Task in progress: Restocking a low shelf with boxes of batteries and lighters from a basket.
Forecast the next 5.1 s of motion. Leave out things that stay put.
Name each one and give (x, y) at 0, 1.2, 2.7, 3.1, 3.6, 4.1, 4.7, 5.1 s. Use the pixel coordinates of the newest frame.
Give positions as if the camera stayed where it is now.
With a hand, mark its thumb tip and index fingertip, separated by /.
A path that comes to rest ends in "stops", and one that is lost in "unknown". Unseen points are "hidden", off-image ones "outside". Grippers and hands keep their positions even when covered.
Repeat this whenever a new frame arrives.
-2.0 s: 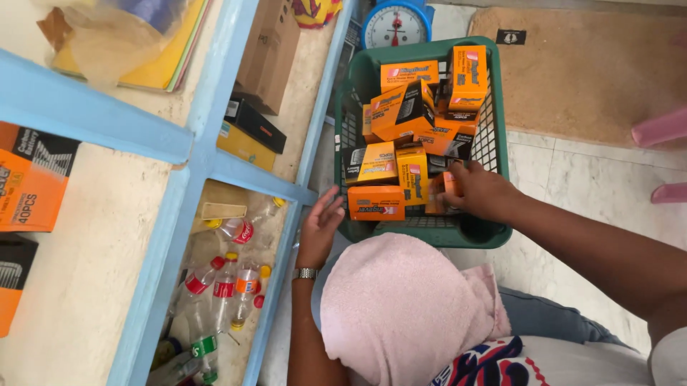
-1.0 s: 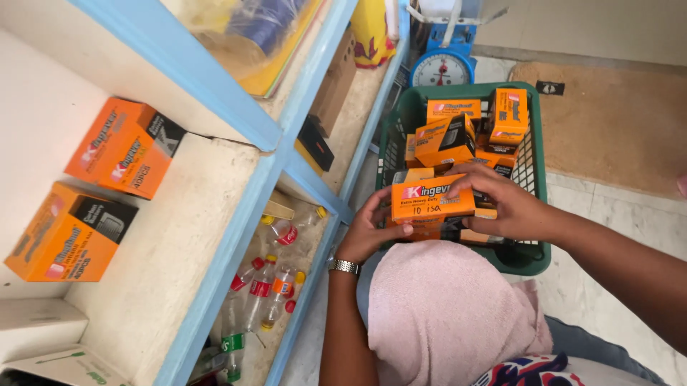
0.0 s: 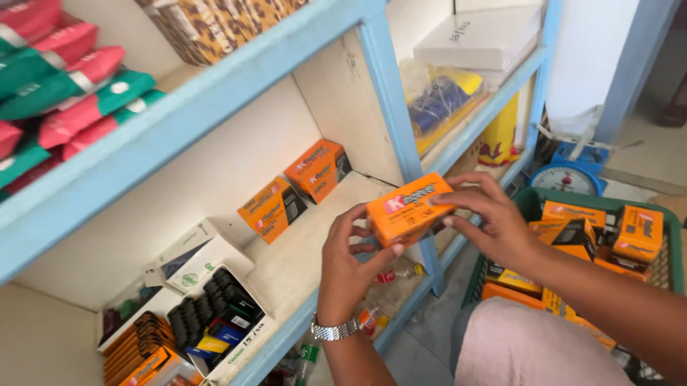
orange Kingever battery box with handwritten price: (410, 210) (329, 183) (325, 170) stops
yellow-topped orange Kingtianli battery box: (564, 235) (564, 235) (564, 235) (564, 235) (564, 235) (541, 229) (539, 234) (517, 243)
left hand: (402, 250)/(371, 206) (331, 218)/(306, 207) (345, 215)/(312, 183) (363, 212)/(335, 185) (443, 232)/(438, 212) (462, 245)/(463, 224) (464, 263)/(459, 242) (475, 268)/(466, 245)
right hand: (450, 224)/(437, 202) (343, 207)/(338, 192) (367, 234)/(349, 214) (506, 248)/(481, 224) (618, 255)/(618, 241) (551, 230)/(580, 224) (554, 253)/(578, 234) (551, 257)/(565, 237)

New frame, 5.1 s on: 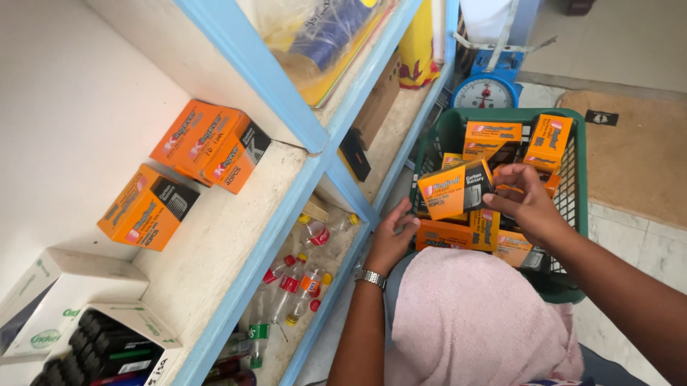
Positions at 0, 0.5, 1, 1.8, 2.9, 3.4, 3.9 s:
yellow-topped orange Kingtianli battery box: (456, 189) (433, 182) (360, 179) (237, 185) (238, 156) (241, 156) (240, 168)
left hand: (417, 222)/(406, 198) (405, 207)/(388, 179) (321, 219)/(296, 186) (224, 242)/(185, 212) (256, 210)/(203, 193) (265, 208)/(207, 193) (297, 208)/(275, 180)
right hand: (490, 198)/(503, 173) (474, 205)/(481, 181) (405, 212)/(406, 170) (266, 200)/(257, 146) (265, 190)/(256, 151) (277, 195)/(262, 155) (416, 187)/(396, 175)

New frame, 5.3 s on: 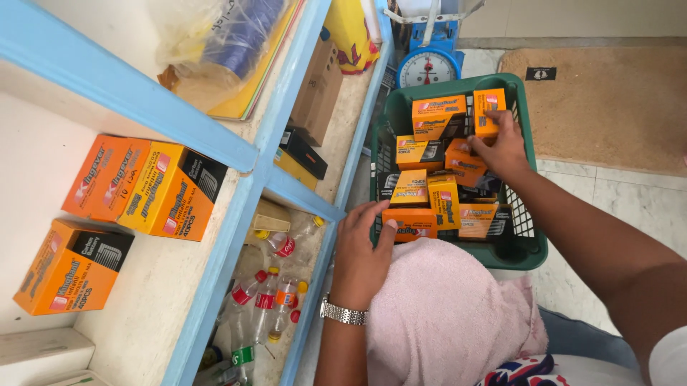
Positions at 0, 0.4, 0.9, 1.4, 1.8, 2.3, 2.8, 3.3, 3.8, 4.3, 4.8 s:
orange and black Kingtianli battery box: (489, 113) (484, 132) (417, 182) (375, 208) (234, 224) (39, 258) (50, 223) (27, 194) (34, 171) (41, 165) (52, 154)
left hand: (392, 224)/(385, 203) (389, 223)/(381, 204) (387, 220)/(344, 186) (347, 229)/(318, 193) (199, 287)/(129, 249) (84, 321)/outside (110, 310)/(6, 305) (96, 260)/(56, 245) (57, 240)/(30, 226) (62, 239)/(21, 223) (43, 252)/outside
right hand: (471, 139)/(493, 113) (473, 158)/(490, 129) (447, 172)/(448, 138) (424, 177)/(429, 171) (316, 199)/(310, 164) (127, 272)/(59, 208) (128, 249)/(88, 199) (74, 212)/(60, 177) (84, 204)/(63, 171) (77, 209)/(53, 179) (52, 219)/(23, 182)

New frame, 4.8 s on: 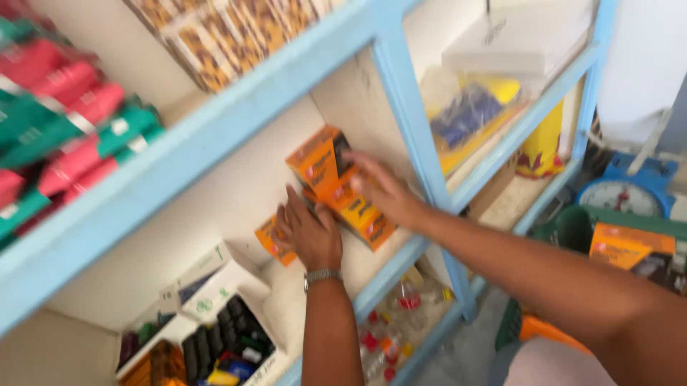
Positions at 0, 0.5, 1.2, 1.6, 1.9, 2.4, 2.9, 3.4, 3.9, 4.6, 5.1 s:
large orange Kingever AA battery box: hidden hidden (649, 303) (641, 300) (639, 297) (635, 275) (579, 283) (570, 289) (577, 280) (591, 278) (533, 259)
left hand: (320, 207)/(287, 187) (340, 209)/(311, 188) (537, 289)/(534, 269) (528, 289)/(523, 273) (528, 296)/(527, 281) (532, 299)/(530, 284) (544, 292)/(531, 266) (530, 284)/(533, 279) (536, 280)/(531, 270) (548, 283)/(539, 260) (479, 279)/(473, 238)
right hand: (354, 190)/(344, 165) (544, 274)/(534, 243) (650, 322)/(674, 283) (649, 338)/(675, 292) (638, 332)/(674, 291) (641, 307)/(665, 265) (603, 307)/(612, 260) (618, 310)/(627, 267) (629, 294)/(621, 280) (650, 297)/(641, 277) (600, 279)/(592, 250)

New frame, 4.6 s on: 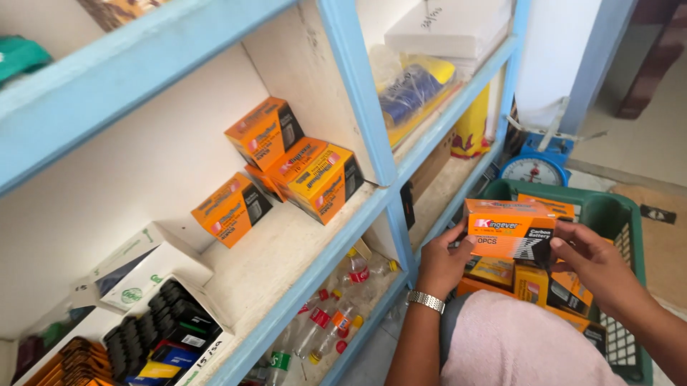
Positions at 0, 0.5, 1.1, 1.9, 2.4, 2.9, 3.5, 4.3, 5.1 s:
large orange Kingever AA battery box: (510, 231) (459, 207) (323, 170) (275, 141) (263, 134) (258, 132) (258, 129) (260, 149) (260, 149)
left hand: (474, 238)/(467, 219) (406, 234)/(400, 195) (280, 217)/(264, 188) (271, 197)/(243, 181) (274, 192)/(247, 176) (280, 192)/(247, 178) (299, 197)/(248, 180) (356, 202)/(349, 214) (478, 260)/(460, 264)
right hand: (557, 243)/(550, 227) (515, 227)/(509, 203) (363, 214)/(359, 159) (306, 186)/(296, 136) (283, 178)/(270, 148) (277, 171)/(267, 147) (274, 170)/(266, 147) (441, 225)/(434, 222) (559, 226)/(561, 214)

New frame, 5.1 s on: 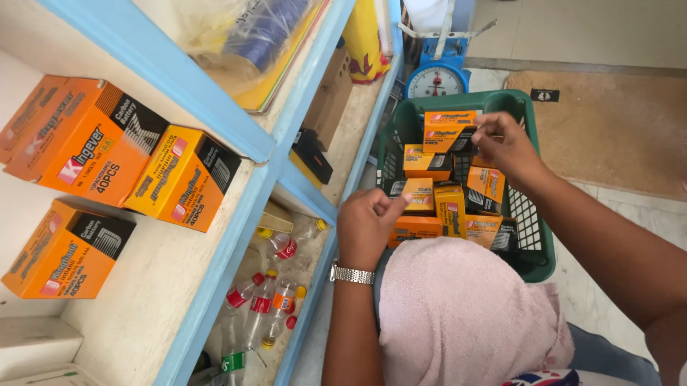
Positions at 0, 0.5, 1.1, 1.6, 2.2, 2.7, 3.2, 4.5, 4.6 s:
yellow Kingtianli battery box: (450, 210) (450, 210) (450, 210) (462, 208) (450, 177) (401, 183) (209, 223) outside outside
left hand: (407, 199)/(390, 209) (406, 208)/(406, 184) (406, 213)/(407, 191) (402, 215)/(401, 192) (405, 224)/(390, 177) (395, 222)/(365, 166) (274, 257)/(216, 188) (66, 316)/outside (64, 316)/outside
right hand: (479, 134)/(479, 121) (491, 159)/(505, 140) (449, 178)/(449, 161) (466, 219)/(446, 189) (471, 185)/(458, 151) (452, 138)/(449, 136) (370, 198)/(350, 141) (121, 309)/(91, 283) (132, 308)/(105, 283)

